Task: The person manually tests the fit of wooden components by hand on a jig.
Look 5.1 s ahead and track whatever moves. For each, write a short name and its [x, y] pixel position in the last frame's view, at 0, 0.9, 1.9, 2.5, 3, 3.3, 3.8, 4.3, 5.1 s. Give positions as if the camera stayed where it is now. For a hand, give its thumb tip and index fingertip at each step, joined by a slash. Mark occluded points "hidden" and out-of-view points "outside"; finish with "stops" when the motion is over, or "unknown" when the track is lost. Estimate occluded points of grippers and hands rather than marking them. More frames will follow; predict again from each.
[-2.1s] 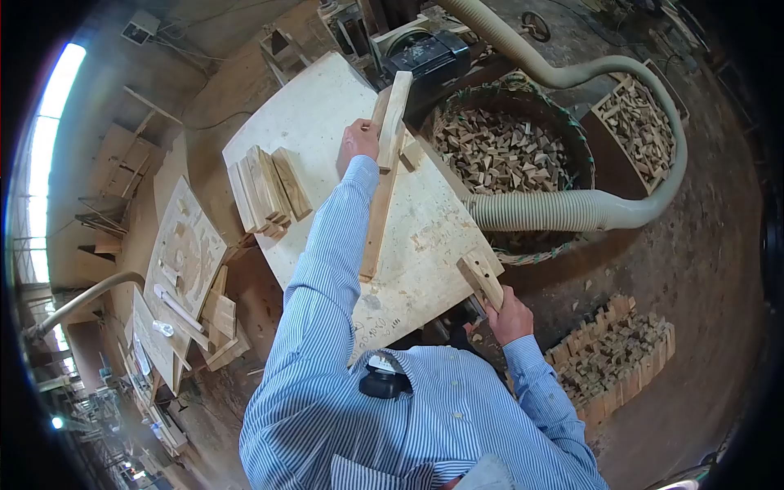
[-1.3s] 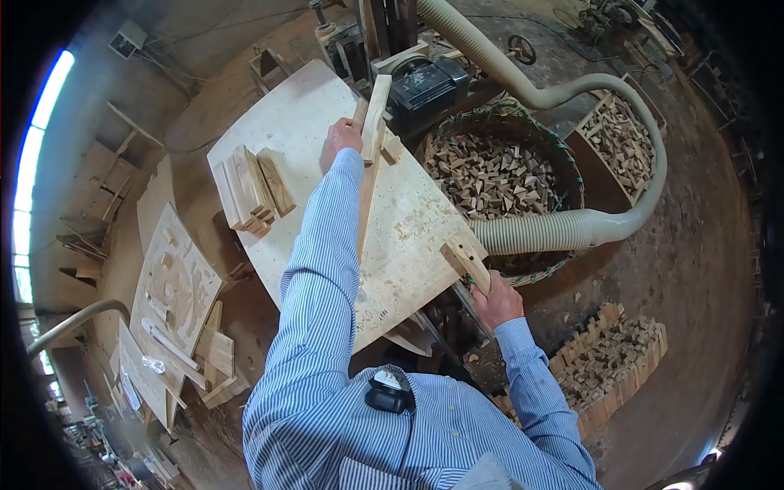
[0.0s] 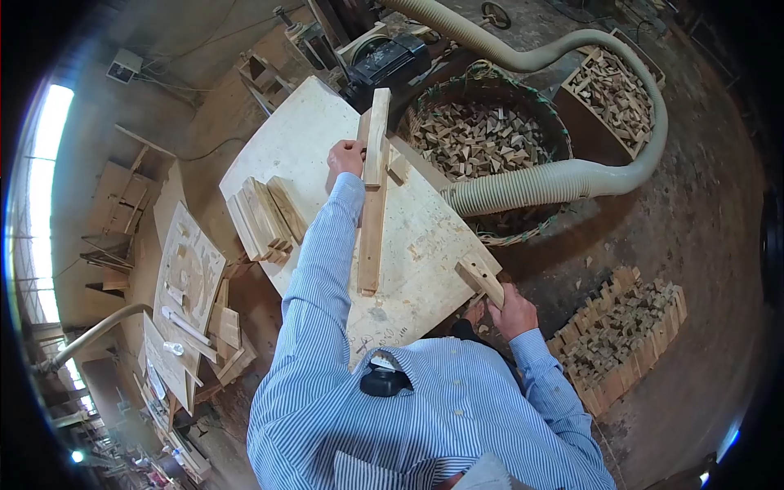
plywood sliding saw table with fence and handle: [360, 223] [343, 200] [333, 196] [357, 221] [363, 228] [367, 230] [364, 217] [337, 191] [333, 193]
short wooden block: [364, 130] [347, 110] [343, 111] [360, 133] [371, 130] [373, 130] [369, 120] [350, 100] [351, 107]
left hand: [361, 141]/[358, 143] [342, 119]/[342, 121] [339, 115]/[337, 117] [359, 144]/[351, 134] [366, 134]/[366, 137] [369, 134]/[368, 136] [362, 124]/[363, 128] [346, 103]/[345, 107] [347, 107]/[349, 110]
right hand: [490, 305]/[503, 292] [467, 273]/[480, 260] [461, 263]/[475, 252] [490, 302]/[502, 287] [498, 311]/[510, 298] [500, 311]/[512, 300] [495, 299]/[507, 286] [467, 259]/[479, 248] [470, 263]/[484, 249]

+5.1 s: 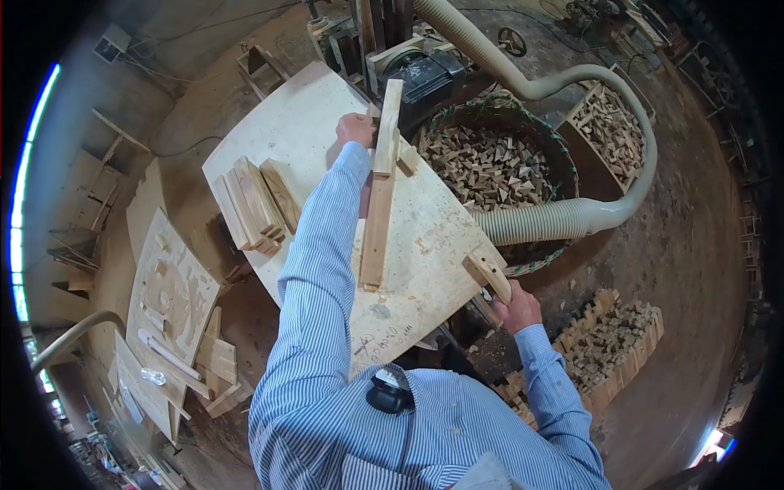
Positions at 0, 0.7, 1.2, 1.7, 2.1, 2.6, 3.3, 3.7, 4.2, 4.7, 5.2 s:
plywood sliding saw table with fence and handle: [350, 216] [388, 267] [401, 283] [401, 283] [401, 283] [401, 283] [384, 284] [387, 275] [392, 278] [396, 275] [393, 259]
short wooden block: [372, 116] [400, 173] [519, 336] [655, 236] hidden hidden hidden hidden hidden hidden hidden
light wooden slat with dark grain: [282, 194] [282, 194] [282, 194] [282, 194] [282, 194] [282, 194] [301, 213] [383, 172] [385, 175] [383, 172] [374, 160]
left hand: [369, 116]/[369, 120] [404, 180]/[402, 167] [508, 345]/[519, 334] [508, 354]/[516, 342] [470, 358]/[472, 347] [401, 327]/[391, 317] [335, 251]/[320, 233] [393, 224]/[392, 199] [386, 215]/[375, 202] [398, 205]/[385, 199] [387, 189]/[379, 179]
right hand: [496, 298]/[508, 286] [515, 340]/[528, 324] [520, 351]/[522, 325] [654, 237]/[642, 229] [549, 320]/[543, 302] [515, 351]/[524, 324] [516, 345]/[526, 322] [517, 346]/[526, 322] [517, 346]/[527, 321] [516, 346]/[526, 322] [510, 338]/[519, 312]

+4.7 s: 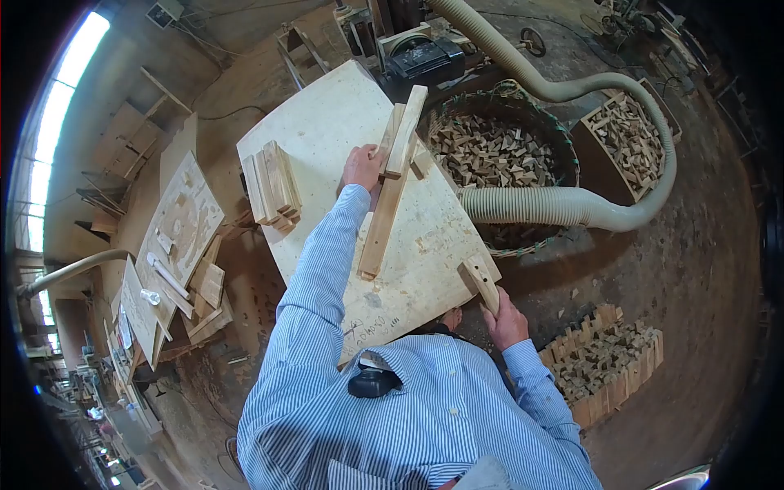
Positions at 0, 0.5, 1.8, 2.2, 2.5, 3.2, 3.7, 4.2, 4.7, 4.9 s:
plywood sliding saw table with fence and handle: [368, 208] [368, 195] [337, 155] [336, 155] [334, 149] [341, 176] [359, 201] [366, 204] [362, 187] [353, 171]
light wooden slat with dark grain: [390, 137] [385, 124] [360, 94] [360, 94] [357, 88] [371, 105] [381, 131] [389, 124] [383, 112] [375, 101]
left hand: [383, 152]/[374, 148] [377, 138]/[373, 132] [356, 99]/[352, 98] [354, 99]/[352, 98] [352, 93]/[350, 93] [370, 120]/[363, 111] [372, 148]/[362, 144] [382, 139]/[377, 136] [380, 122]/[373, 121] [372, 107]/[367, 108]
right hand: [485, 309]/[499, 286] [479, 299]/[494, 273] [447, 239]/[461, 218] [448, 240]/[461, 220] [443, 230]/[457, 212] [466, 268]/[480, 249] [479, 299]/[492, 281] [483, 303]/[495, 283] [476, 288]/[489, 265] [466, 268]/[480, 245]

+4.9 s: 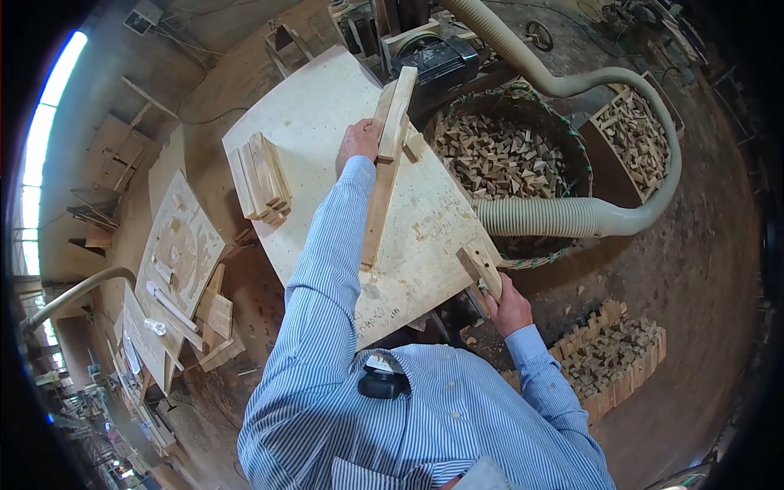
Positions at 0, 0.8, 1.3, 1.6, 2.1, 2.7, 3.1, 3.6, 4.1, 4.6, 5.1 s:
plywood sliding saw table with fence and handle: [365, 197] [343, 176] [358, 208] [372, 228] [379, 230] [368, 206] [353, 180] [346, 170] [359, 206] [374, 228] [379, 227]
light wooden slat with dark grain: [383, 113] [363, 96] [379, 117] [373, 128] [399, 136] [386, 111] [371, 92] [364, 89] [379, 108] [393, 143] [398, 124]
left hand: [380, 121]/[374, 120] [361, 102]/[358, 102] [380, 129]/[371, 123] [373, 143]/[364, 129] [394, 152]/[390, 153] [381, 121]/[377, 122] [367, 99]/[364, 102] [361, 94]/[358, 95] [379, 118]/[372, 114] [383, 153]/[376, 148] [393, 133]/[387, 134]
right hand: [488, 296]/[502, 272] [467, 263]/[481, 246] [488, 301]/[502, 283] [496, 320]/[510, 301] [501, 327]/[513, 309] [489, 304]/[502, 281] [474, 274]/[487, 254] [465, 262]/[479, 247] [485, 300]/[499, 282] [499, 326]/[512, 306] [498, 328]/[511, 307]

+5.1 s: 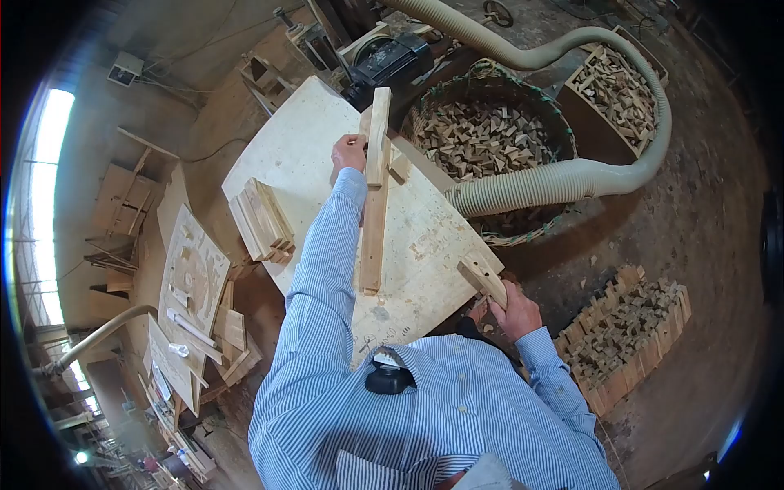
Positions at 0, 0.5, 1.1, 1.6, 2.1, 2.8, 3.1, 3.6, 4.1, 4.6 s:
plywood sliding saw table with fence and handle: [360, 223] [353, 211] [332, 185] [327, 182] [346, 205] [357, 238] [357, 238] [357, 238] [357, 238] [350, 215]
light wooden slat with dark grain: [365, 126] [357, 116] [335, 97] [332, 97] [350, 117] [406, 209] [422, 150] [410, 157] [407, 157] [384, 141]
left hand: [361, 136]/[357, 138] [355, 122]/[351, 127] [333, 103]/[331, 107] [332, 99]/[329, 104] [346, 121]/[343, 122] [395, 202]/[399, 200] [400, 199]/[385, 181] [416, 199]/[400, 171] [416, 197]/[399, 170] [398, 175]/[379, 151]
right hand: [493, 303]/[503, 280] [483, 284]/[494, 263] [453, 248]/[464, 229] [445, 242]/[457, 223] [475, 279]/[488, 258] [415, 215]/[409, 197] [419, 146]/[426, 133] [406, 158]/[416, 147] [409, 161]/[420, 143] [493, 301]/[509, 274]

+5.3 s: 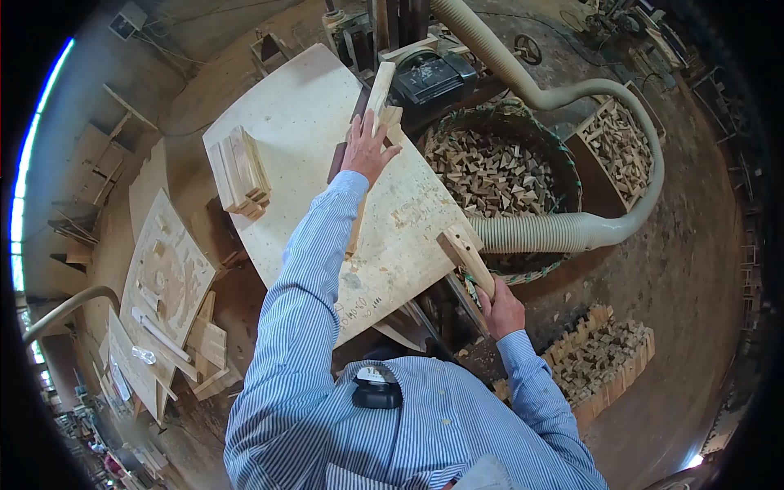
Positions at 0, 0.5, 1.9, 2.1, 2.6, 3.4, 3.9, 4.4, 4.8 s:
plywood sliding saw table with fence and handle: [345, 192] [325, 168] [374, 248] [377, 254] [380, 257] [385, 243] [391, 246] [395, 243] [379, 217]
light wooden slat with dark grain: [391, 116] [371, 94] hidden hidden hidden hidden hidden hidden hidden
light wooden slat: [250, 159] [250, 159] [250, 159] [250, 159] [287, 227] [420, 184] [434, 184] [438, 167] [408, 137]
left hand: [399, 148]/[384, 124] [377, 123]/[363, 102] [447, 195]/[433, 161] [348, 218]/[321, 194] [299, 237]/[283, 217] [403, 198]/[402, 174] [412, 184]/[405, 167] [414, 173]/[404, 159] [395, 148]/[385, 134]
right hand: [481, 293]/[494, 276] [459, 257]/[475, 247] [510, 337]/[520, 324] [516, 342]/[525, 329] [523, 343]/[533, 330] [524, 340]/[534, 328] [524, 341]/[535, 328] [523, 339]/[534, 330] [513, 319]/[523, 307]

